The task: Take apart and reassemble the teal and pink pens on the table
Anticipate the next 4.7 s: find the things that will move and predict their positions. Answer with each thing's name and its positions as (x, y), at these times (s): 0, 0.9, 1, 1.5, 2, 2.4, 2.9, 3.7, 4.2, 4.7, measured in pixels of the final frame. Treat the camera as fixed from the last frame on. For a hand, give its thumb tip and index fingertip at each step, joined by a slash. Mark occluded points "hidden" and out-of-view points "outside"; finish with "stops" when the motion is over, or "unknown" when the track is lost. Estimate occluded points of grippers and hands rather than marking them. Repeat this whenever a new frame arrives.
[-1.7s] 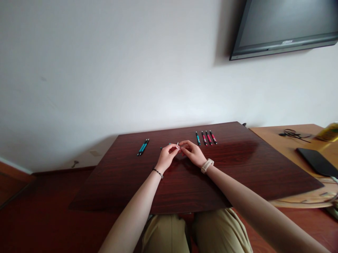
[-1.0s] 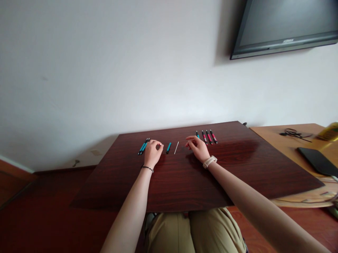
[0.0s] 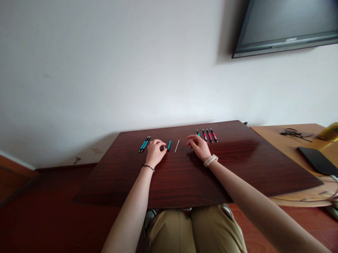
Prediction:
left hand: (165, 148)/(166, 146) (158, 147)/(163, 143) (159, 147)/(163, 143) (158, 146)/(165, 143) (160, 146)/(166, 144) (160, 146)/(166, 144) (162, 144)/(167, 143) (158, 147)/(165, 142) (169, 149)/(169, 145) (169, 150)/(169, 145)
right hand: (190, 141)/(188, 139) (198, 142)/(193, 138) (198, 145)/(192, 140) (194, 146)/(189, 143) (192, 146)/(189, 145) (191, 141)/(190, 136) (192, 137)/(192, 131) (189, 146)/(187, 140) stops

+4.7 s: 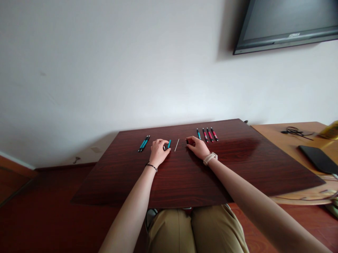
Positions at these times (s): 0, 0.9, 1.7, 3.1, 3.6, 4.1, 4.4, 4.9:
black pen top with silver clicker: (187, 141) (188, 139) (188, 139) (186, 139) (183, 141) (181, 143) (181, 141) (189, 134)
left hand: (168, 149)/(169, 144) (164, 145)/(168, 143) (185, 152)/(188, 148) (176, 141)/(177, 139) (178, 142)/(178, 139) (179, 142)/(181, 140) (178, 143)/(181, 139) (178, 149)/(180, 150)
right hand: (189, 145)/(187, 141) (189, 144)/(188, 134) (189, 143)/(188, 133) (186, 140)/(190, 138) (184, 143)/(187, 141) (181, 148)/(181, 146) (181, 147)/(182, 145) (189, 136)/(190, 136)

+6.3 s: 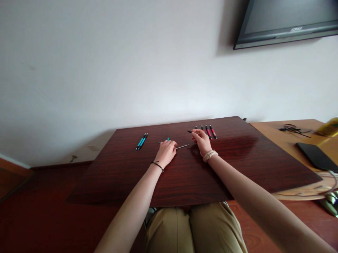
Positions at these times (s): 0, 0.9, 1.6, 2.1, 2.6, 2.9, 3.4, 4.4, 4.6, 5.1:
thin white ink refill: (182, 147) (180, 140) (180, 141) (181, 139) (182, 140) (182, 140) (184, 140) stops
left hand: (174, 148)/(177, 148) (173, 144)/(176, 142) (173, 144)/(176, 141) (176, 142)/(177, 144) (176, 143)/(179, 144) (176, 144)/(178, 145) (157, 141)/(162, 136) (170, 146)/(166, 145) (163, 143)/(163, 142) (169, 145)/(166, 145)
right hand: (192, 132)/(192, 132) (190, 132)/(191, 135) (186, 134)/(184, 138) (187, 133)/(185, 136) (184, 137)/(179, 140) (183, 139)/(179, 142) (187, 134)/(185, 138) stops

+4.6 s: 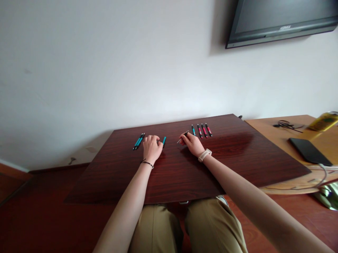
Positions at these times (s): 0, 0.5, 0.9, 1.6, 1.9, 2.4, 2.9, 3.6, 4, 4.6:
teal pen barrel with black grip: (164, 142) (164, 141) (169, 139) (176, 140) (176, 141) (181, 142) (178, 140) (178, 139) (179, 139) (174, 142)
black pen top with silver clicker: (186, 134) (187, 133) (191, 131) (186, 132) (186, 134) (183, 136) (180, 137) (180, 136) (181, 135) (175, 140)
left hand: (160, 143)/(160, 141) (166, 144)/(163, 144) (167, 141)/(166, 141) (173, 143)/(173, 142) (175, 144)/(174, 144) (160, 143)/(159, 140) (160, 145)/(161, 143) (161, 146)/(157, 147) (163, 148)/(165, 148) (166, 142)/(167, 139)
right hand: (182, 135)/(181, 139) (183, 135)/(182, 139) (185, 132)/(186, 137) (183, 136)/(184, 137) (180, 138)/(180, 139) (180, 140)/(182, 140) (179, 144)/(181, 144) stops

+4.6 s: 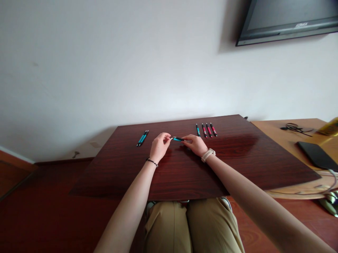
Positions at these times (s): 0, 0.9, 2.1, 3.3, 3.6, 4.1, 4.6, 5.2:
thin white ink refill: hidden hidden hidden (191, 138) (184, 134) (182, 135) hidden hidden
black pen top with silver clicker: (178, 138) (178, 139) (180, 139) (191, 127) (196, 127) (194, 128) (187, 134) (185, 138)
left hand: (170, 140)/(170, 137) (172, 139)/(173, 137) (175, 139)/(174, 136) (174, 140)/(175, 138) (177, 142)/(177, 139) (177, 142)/(177, 140) (177, 142)/(179, 140) (178, 142)/(181, 140)
right hand: (182, 142)/(180, 140) (181, 143)/(179, 142) (179, 143)/(180, 143) (190, 129)/(189, 135) (191, 129)/(189, 132) (188, 130)/(187, 134) (181, 138)/(180, 138) (184, 134)/(176, 136)

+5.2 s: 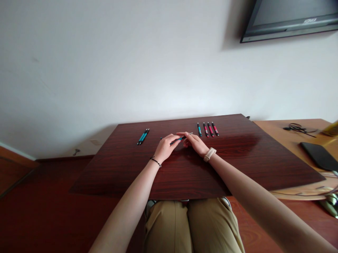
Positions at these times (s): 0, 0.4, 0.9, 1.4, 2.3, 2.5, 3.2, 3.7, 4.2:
right hand: (186, 132)/(178, 135) (185, 134)/(176, 134) (186, 134)/(176, 134) (183, 135)/(180, 132) (182, 137)/(184, 140) (183, 135)/(183, 139) (183, 138)/(185, 141) (183, 137)/(183, 137) (182, 138)/(183, 146)

